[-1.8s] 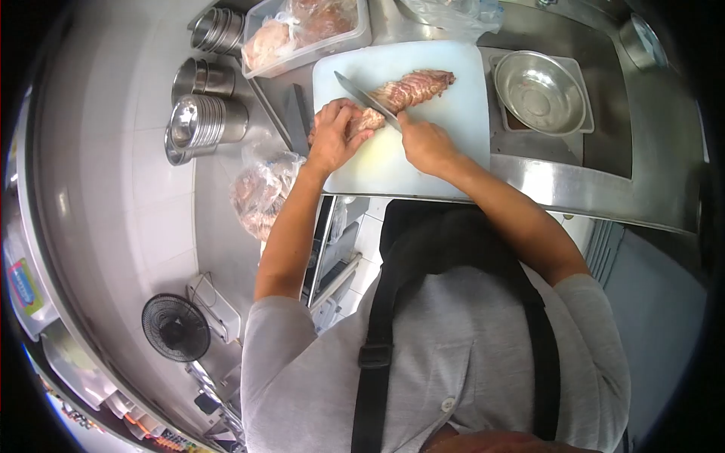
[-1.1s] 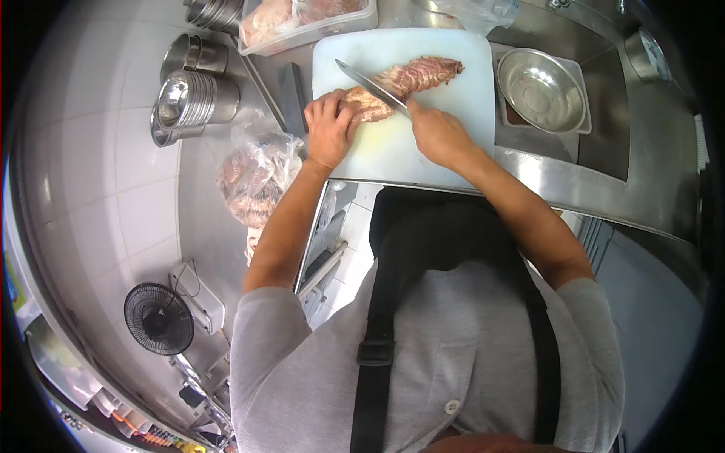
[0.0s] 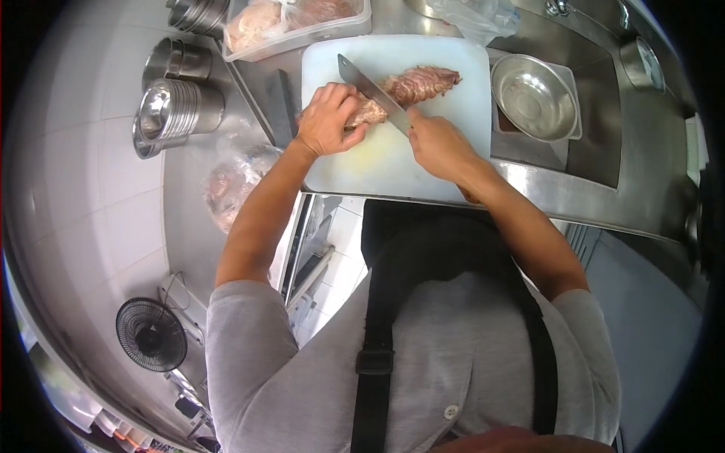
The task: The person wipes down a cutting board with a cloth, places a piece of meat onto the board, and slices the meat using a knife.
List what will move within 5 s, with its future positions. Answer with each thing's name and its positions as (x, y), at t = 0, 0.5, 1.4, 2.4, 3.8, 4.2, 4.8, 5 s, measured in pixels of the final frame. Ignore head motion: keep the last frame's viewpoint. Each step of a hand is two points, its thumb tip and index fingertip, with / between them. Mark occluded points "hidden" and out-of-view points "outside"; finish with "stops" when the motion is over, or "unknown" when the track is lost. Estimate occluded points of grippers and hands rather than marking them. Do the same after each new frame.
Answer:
large kitchen knife: (378, 97) (390, 103) (370, 92) (353, 105) (382, 105) (369, 95) (354, 95) (350, 100)
marbled piece of meat: (358, 110) (357, 111) (355, 111) (345, 123) (351, 113) (349, 113) (351, 115) (354, 119)
left hand: (363, 125)/(357, 105) (361, 126)/(357, 106) (362, 125)/(354, 105) (359, 92)/(363, 77) (356, 123)/(347, 108) (358, 124)/(348, 108) (360, 125)/(348, 107) (347, 93)/(337, 73)
right hand: (414, 133)/(413, 121) (431, 137)/(433, 129) (402, 125)/(410, 119) (380, 136)/(382, 131) (420, 140)/(426, 132) (412, 133)/(415, 124) (395, 131)/(393, 116) (382, 134)/(386, 130)

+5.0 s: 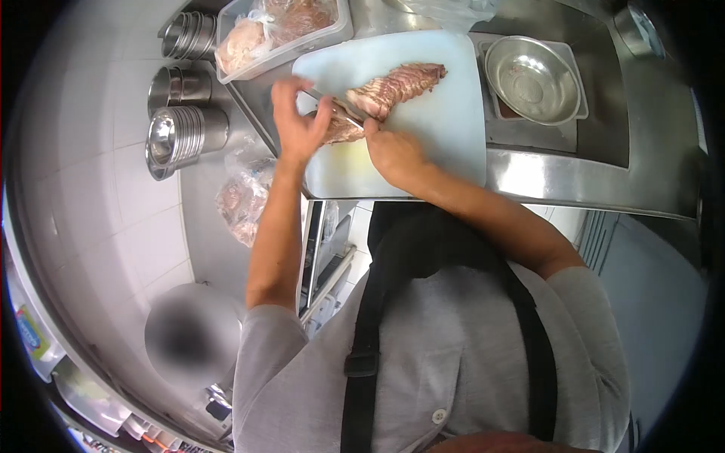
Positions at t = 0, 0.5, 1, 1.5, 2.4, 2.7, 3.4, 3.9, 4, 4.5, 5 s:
large kitchen knife: (338, 109) (349, 103) (346, 109) (351, 107) (363, 111) (358, 110) (347, 103) (342, 111) (344, 114) (353, 107) (363, 114)
left hand: (331, 104)/(317, 87) (356, 80)/(348, 64) (347, 105)/(342, 91) (339, 116)/(325, 97) (352, 131)/(336, 120) (352, 132)/(335, 120) (353, 133)/(335, 120) (335, 112)/(322, 101) (340, 97)/(331, 82) (340, 140)/(333, 130) (345, 140)/(336, 128)
right hand: (373, 138)/(378, 133) (391, 133)/(388, 123) (385, 138)/(383, 131) (394, 136)/(393, 129) (406, 137)/(412, 130) (401, 134)/(408, 127) (388, 124)/(394, 115) (381, 135)/(381, 126) (379, 135)/(380, 128) (399, 134)/(394, 119) (404, 143)/(411, 132)

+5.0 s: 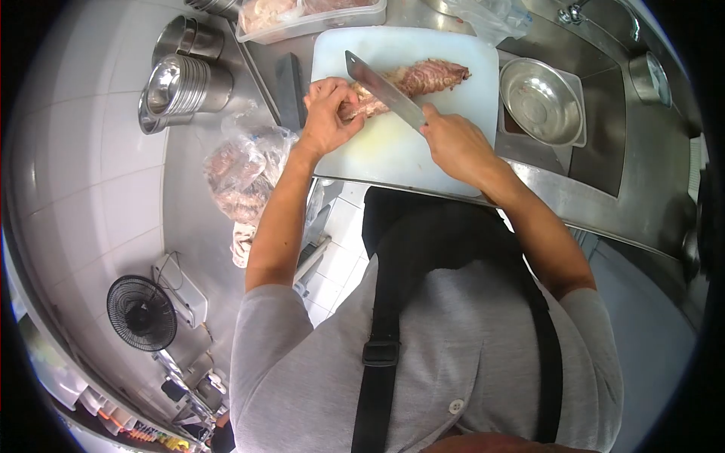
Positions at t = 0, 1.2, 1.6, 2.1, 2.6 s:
large kitchen knife: (389, 94) (362, 96) stops
left hand: (360, 118)/(354, 105) (361, 75)/(358, 62) (373, 71)/(370, 50) (350, 116)/(338, 97) (359, 84)/(362, 63)
right hand: (425, 130)/(431, 121) (394, 127)/(394, 120) (403, 120)/(400, 110) (402, 123)/(401, 118) (407, 127)/(404, 119)

